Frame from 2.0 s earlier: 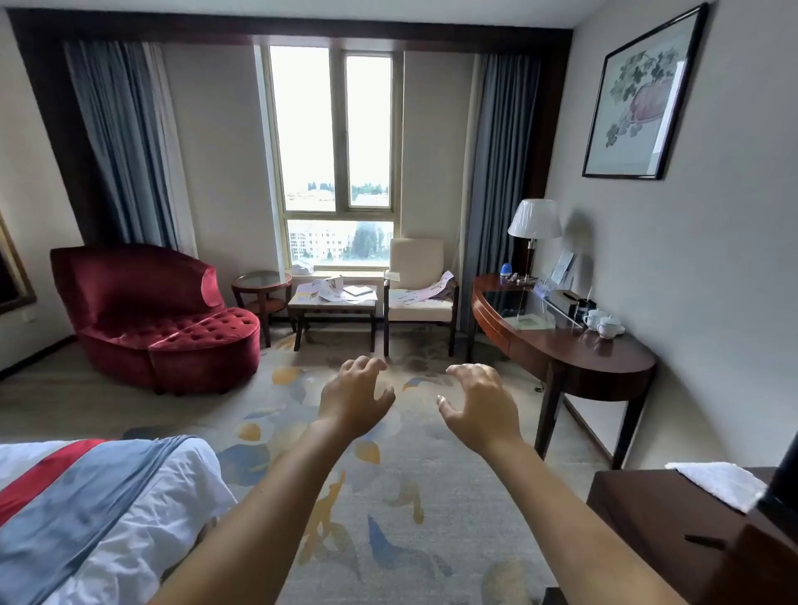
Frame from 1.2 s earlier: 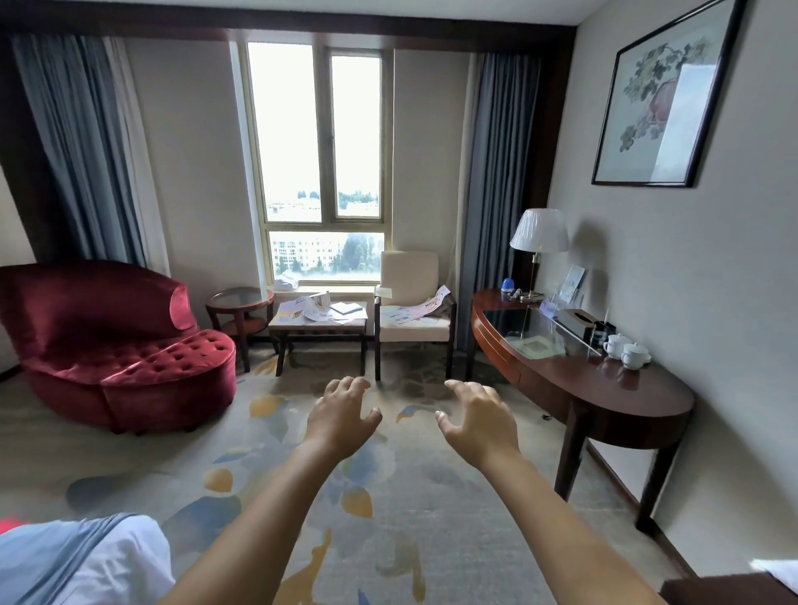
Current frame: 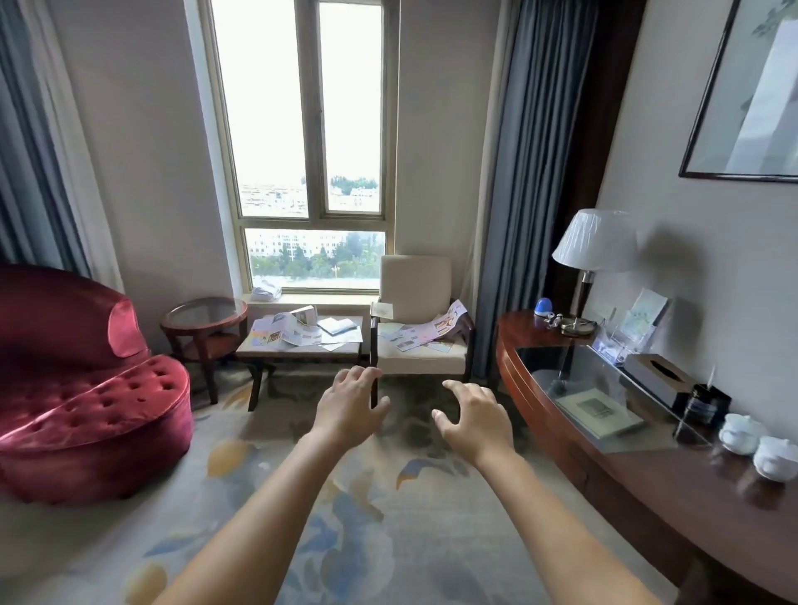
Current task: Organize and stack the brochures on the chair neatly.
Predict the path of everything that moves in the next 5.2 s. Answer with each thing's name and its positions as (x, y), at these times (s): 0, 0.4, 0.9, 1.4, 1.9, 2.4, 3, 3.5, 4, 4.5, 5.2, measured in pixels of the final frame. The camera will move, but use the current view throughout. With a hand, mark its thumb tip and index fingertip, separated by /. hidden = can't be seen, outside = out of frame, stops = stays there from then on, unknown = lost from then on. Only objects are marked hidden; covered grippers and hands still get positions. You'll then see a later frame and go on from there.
cream booklet with food illustration: (382, 309) (382, 309) (382, 309) (382, 309) (382, 309) (382, 309) (382, 309) (382, 309) (382, 309) (378, 302) (408, 310)
left hand: (388, 395)/(379, 368) (377, 325)/(376, 311) (382, 303)/(381, 296) (402, 277)/(399, 272) (402, 265)/(400, 262) (402, 258)/(401, 255) (419, 257)/(417, 255) (423, 291)/(422, 291) (377, 300)/(372, 299) (371, 305)/(370, 307) (404, 314)/(400, 315)
right hand: (436, 408)/(446, 380) (416, 330)/(425, 316) (416, 303)/(423, 292) (430, 276)/(435, 268) (431, 271)/(434, 266) (433, 265)/(436, 262) (444, 265)/(446, 262) (432, 291)/(432, 290) (390, 299)/(388, 298) (380, 306)/(377, 301) (413, 318)/(417, 318)

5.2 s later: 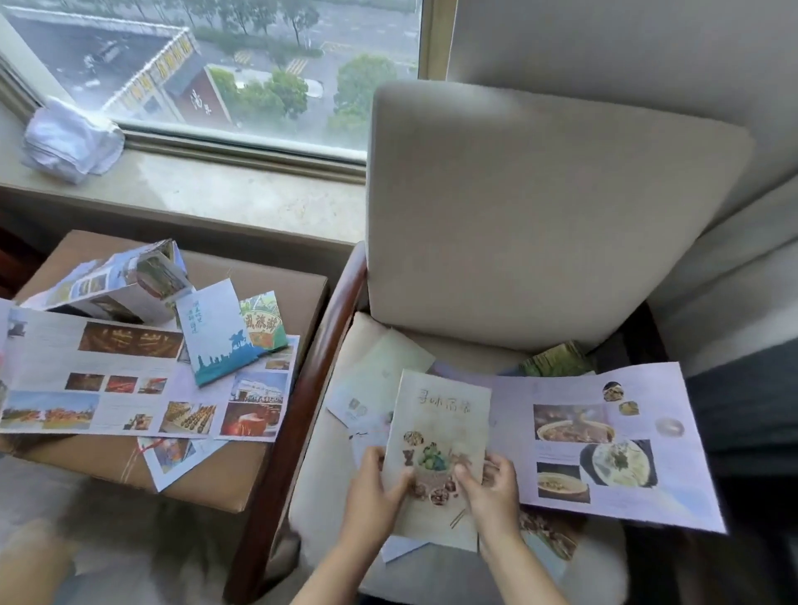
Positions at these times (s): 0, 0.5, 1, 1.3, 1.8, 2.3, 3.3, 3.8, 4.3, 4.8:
cream booklet with food illustration: (435, 457) (373, 478) (379, 474) (389, 470) stops
lilac food brochure with crab cover: (586, 443) (586, 443) (586, 443) (586, 440) (591, 435) (559, 420) (562, 431) (579, 428) (584, 447) (550, 434)
left hand: (414, 468)/(399, 461) (365, 495)/(340, 482) (371, 484)/(346, 460) (470, 448)/(473, 433) (501, 436)/(469, 416) (460, 409)/(462, 408) (440, 428)/(442, 422) (472, 422)/(480, 423) (475, 438)/(476, 418) (476, 439)/(485, 423)
right hand: (453, 473)/(473, 460) (391, 481)/(407, 476) (436, 468)/(442, 476) (564, 490)/(587, 511) (542, 478)/(547, 470) (520, 489)/(518, 500) (658, 486)/(657, 485) (557, 465)/(581, 449) (659, 499)/(642, 479) (539, 501)/(548, 489)

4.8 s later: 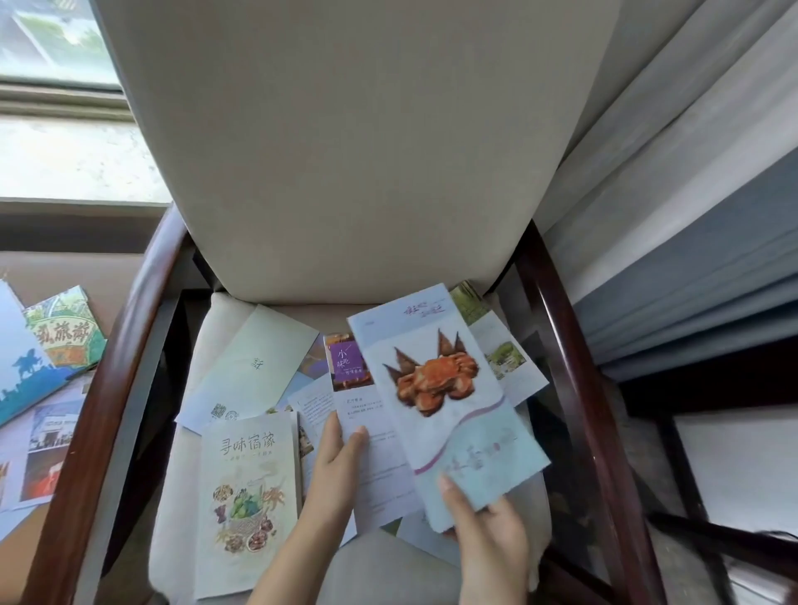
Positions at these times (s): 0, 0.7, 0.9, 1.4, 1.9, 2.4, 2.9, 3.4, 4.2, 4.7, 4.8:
lilac food brochure with crab cover: (443, 399) (260, 482) (229, 509) (240, 504) (248, 480) stops
brochure with white blossom cover: (499, 355) (499, 355) (499, 355) (499, 355) (412, 394) (392, 406) (375, 418) (344, 446) (434, 442) (388, 443) (340, 460)
left hand: (361, 425)/(368, 402) (254, 479)/(251, 454) (221, 515)/(205, 505) (235, 511)/(201, 492) (347, 522)/(360, 493) (351, 527)/(357, 472) (360, 550)/(359, 478) (310, 498)/(280, 462) (415, 498)/(416, 462) (344, 463)/(330, 437) (295, 471)/(287, 457)
right hand: (437, 486)/(446, 467) (309, 497)/(321, 478) (275, 521)/(289, 516) (340, 467)/(346, 473) (509, 383)/(524, 380) (431, 468)/(423, 438) (393, 448)/(432, 395) (408, 474)/(407, 446) (447, 496)/(450, 465) (406, 497)/(403, 478) (362, 508)/(357, 486)

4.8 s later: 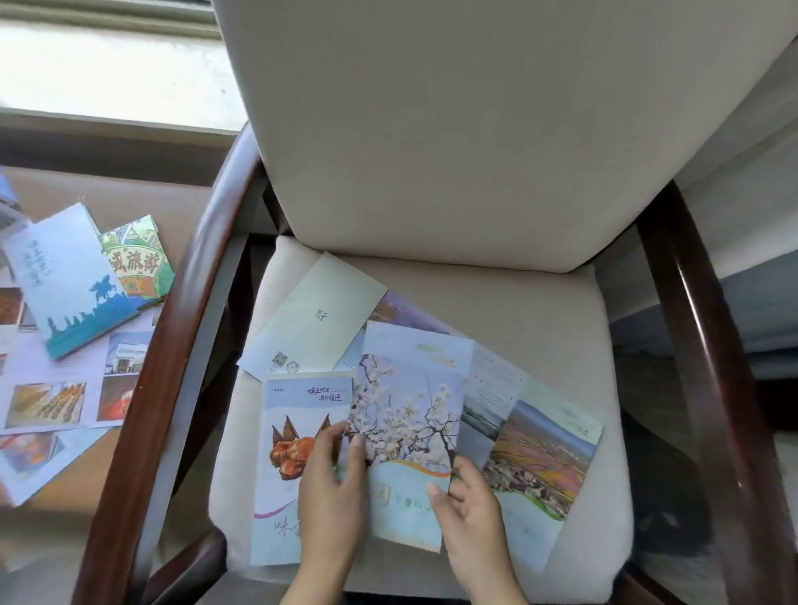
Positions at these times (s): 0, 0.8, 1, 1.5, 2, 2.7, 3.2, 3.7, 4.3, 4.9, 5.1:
brochure with white blossom cover: (409, 433) (296, 465) (292, 464) (292, 464) (292, 464) (292, 464) (292, 464) (292, 464) (271, 439) hidden hidden
brochure with colorful fields cover: (486, 412) (486, 412) (486, 412) (435, 400) (513, 418) (465, 388) (533, 396) (329, 467) (325, 476) (482, 376) (476, 406)
left hand: (359, 437)/(351, 420) (294, 495)/(241, 469) (363, 470)/(344, 430) (469, 450)/(434, 392) (491, 402)/(512, 403) (451, 395)/(412, 345) (492, 399)/(497, 367) (302, 472)/(294, 445) (314, 455)/(298, 450) (433, 381)/(433, 353) (439, 415)/(436, 388)
right hand: (429, 488)/(425, 464) (351, 467)/(374, 492) (522, 451)/(532, 461) (552, 473)/(549, 481) (591, 440)/(577, 428) (491, 402)/(499, 398) (557, 394)/(551, 360) (348, 465)/(368, 442) (341, 476)/(374, 443) (475, 392)/(492, 363) (465, 419)/(477, 397)

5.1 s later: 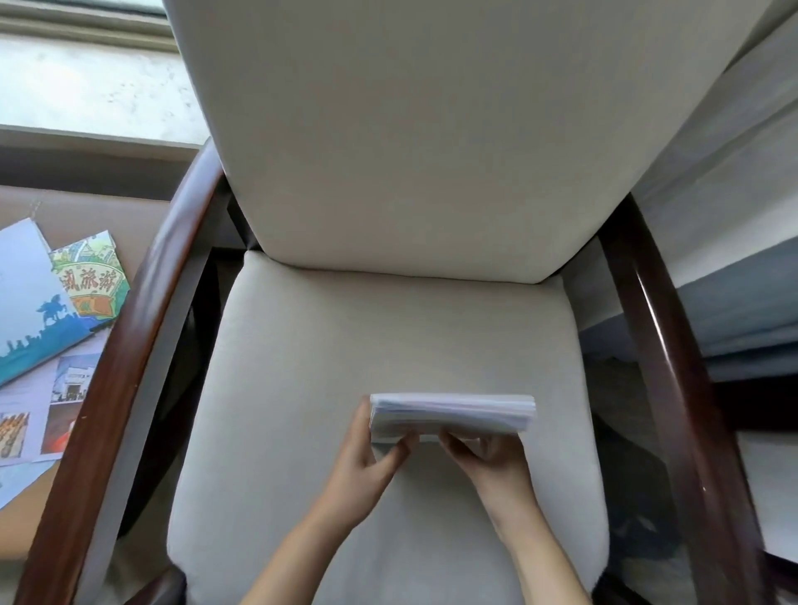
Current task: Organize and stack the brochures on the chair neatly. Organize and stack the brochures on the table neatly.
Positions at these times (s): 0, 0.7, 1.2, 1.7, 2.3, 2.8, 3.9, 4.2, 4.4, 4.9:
brochure with colorful fields cover: (449, 420) (448, 412) (430, 392) (412, 417) (408, 418) (410, 422) (389, 403) stops
left hand: (412, 432)/(407, 403) (398, 423)/(403, 395) (396, 417)/(397, 394) (389, 443)/(363, 411) (390, 444)/(362, 417) (374, 436)/(353, 412) unknown
right hand: (438, 434)/(450, 411) (481, 433)/(464, 409) (476, 420)/(461, 397) (436, 433)/(464, 400) (438, 436)/(450, 402) (450, 440)/(470, 407) unknown

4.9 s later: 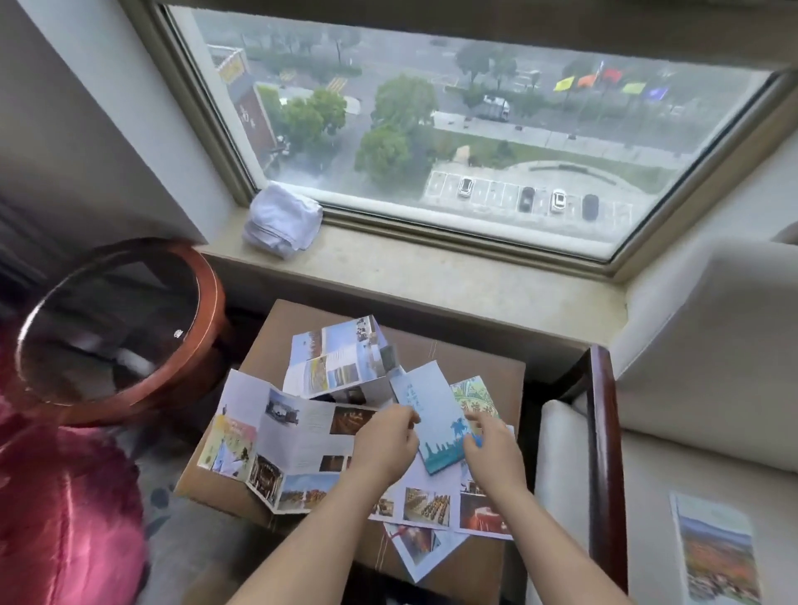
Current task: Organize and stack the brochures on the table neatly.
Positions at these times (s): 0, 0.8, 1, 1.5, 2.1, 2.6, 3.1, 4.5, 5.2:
light blue booklet with teal skyline: (433, 414) (433, 414) (434, 413) (438, 404) (445, 406) (461, 420) (458, 398) (467, 387) (409, 377)
green illustrated folded tourist map: (474, 400) (474, 400) (477, 407) (476, 397) (518, 411) (495, 438) (497, 402) (491, 380) (425, 389)
left hand: (410, 422)/(419, 413) (420, 432)/(413, 425) (418, 418)/(400, 420) (425, 418)/(412, 409) (422, 403)/(427, 395) (433, 419)/(442, 406) (442, 413)/(440, 397) (443, 414)/(444, 397) (230, 427)/(232, 414)
right hand: (470, 433)/(465, 411) (476, 445)/(479, 439) (490, 425)/(491, 434) (482, 415)/(483, 429) (555, 407)/(549, 402) (506, 408)/(496, 410) (475, 411)/(485, 397) (489, 405)/(511, 394) (279, 416)/(279, 413)

